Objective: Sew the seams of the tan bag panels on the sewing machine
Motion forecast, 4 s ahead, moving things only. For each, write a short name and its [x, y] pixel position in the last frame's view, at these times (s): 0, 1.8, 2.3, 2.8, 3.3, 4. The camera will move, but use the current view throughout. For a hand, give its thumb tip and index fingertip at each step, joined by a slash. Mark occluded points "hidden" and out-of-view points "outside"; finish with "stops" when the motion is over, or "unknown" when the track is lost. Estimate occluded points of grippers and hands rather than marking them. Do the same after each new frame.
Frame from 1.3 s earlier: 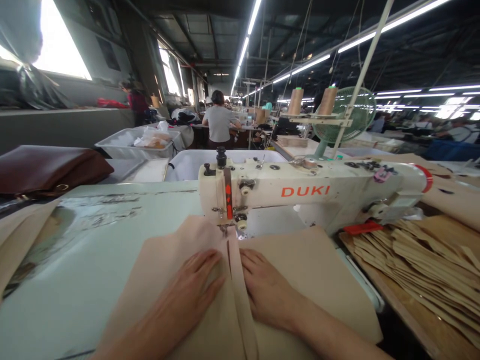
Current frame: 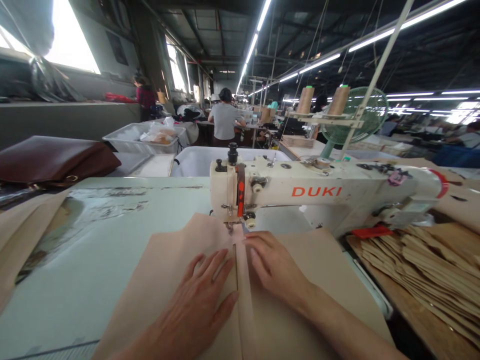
tan bag panel with zipper: [244, 298] [237, 298] [247, 299] [242, 309] stops
left hand: [230, 291]/[237, 261] outside outside/[198, 335] outside outside outside

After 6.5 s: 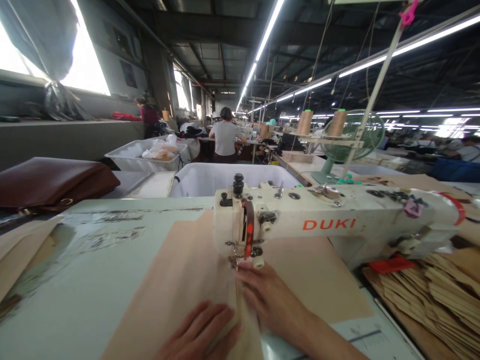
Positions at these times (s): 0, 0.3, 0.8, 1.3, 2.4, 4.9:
tan bag panel with zipper: [229, 285] [233, 289] [230, 287] [230, 264] [222, 262] hidden
left hand: [220, 338]/[241, 328] outside/[247, 335] outside/[253, 331] outside/[243, 289] [234, 325]/[242, 279] unknown
right hand: [246, 286]/[235, 276] [242, 270]/[245, 273] [249, 271]/[245, 271] [255, 271]/[246, 274] [251, 278]/[235, 275] [471, 194]/[457, 196]

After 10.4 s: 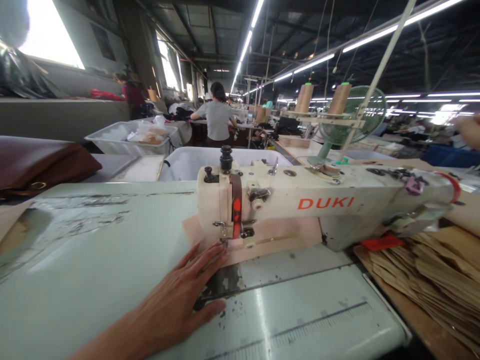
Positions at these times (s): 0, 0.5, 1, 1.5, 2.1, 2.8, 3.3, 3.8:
tan bag panel with zipper: [263, 236] [262, 236] [261, 238] [264, 232] [264, 231] [256, 234] [291, 331] [307, 356]
left hand: [219, 300]/[229, 255] [220, 300]/[230, 256] [217, 300]/[229, 260] [211, 297]/[230, 257] [214, 293]/[232, 253] [215, 291]/[226, 258] unknown

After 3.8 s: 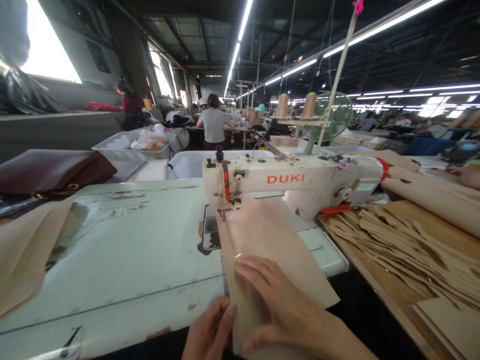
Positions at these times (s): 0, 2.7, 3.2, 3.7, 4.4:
tan bag panel with zipper: [270, 260] [256, 232] [253, 228] [254, 224] [260, 241]
left hand: [241, 302]/[242, 318] [223, 253]/[228, 226] [216, 244]/[227, 223] [222, 256]/[233, 238] [223, 278]/[232, 250]

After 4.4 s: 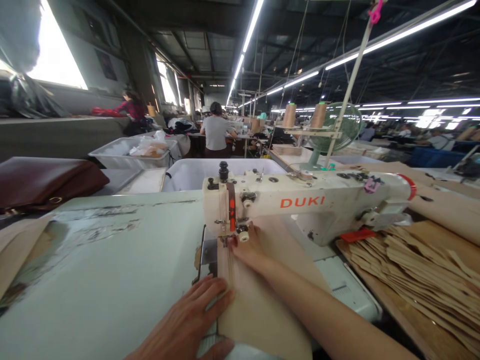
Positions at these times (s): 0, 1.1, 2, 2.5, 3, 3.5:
tan bag panel with zipper: [270, 280] [260, 245] [261, 240] [260, 241] [258, 263] [280, 288]
left hand: [225, 343]/[237, 299] [219, 297]/[232, 258] [223, 290]/[232, 251] [222, 291]/[231, 250] [220, 292]/[227, 256] [221, 289]/[227, 255]
right hand: [230, 239]/[231, 239] [236, 257]/[225, 250] [237, 255]/[228, 253] [238, 256]/[229, 252] unknown

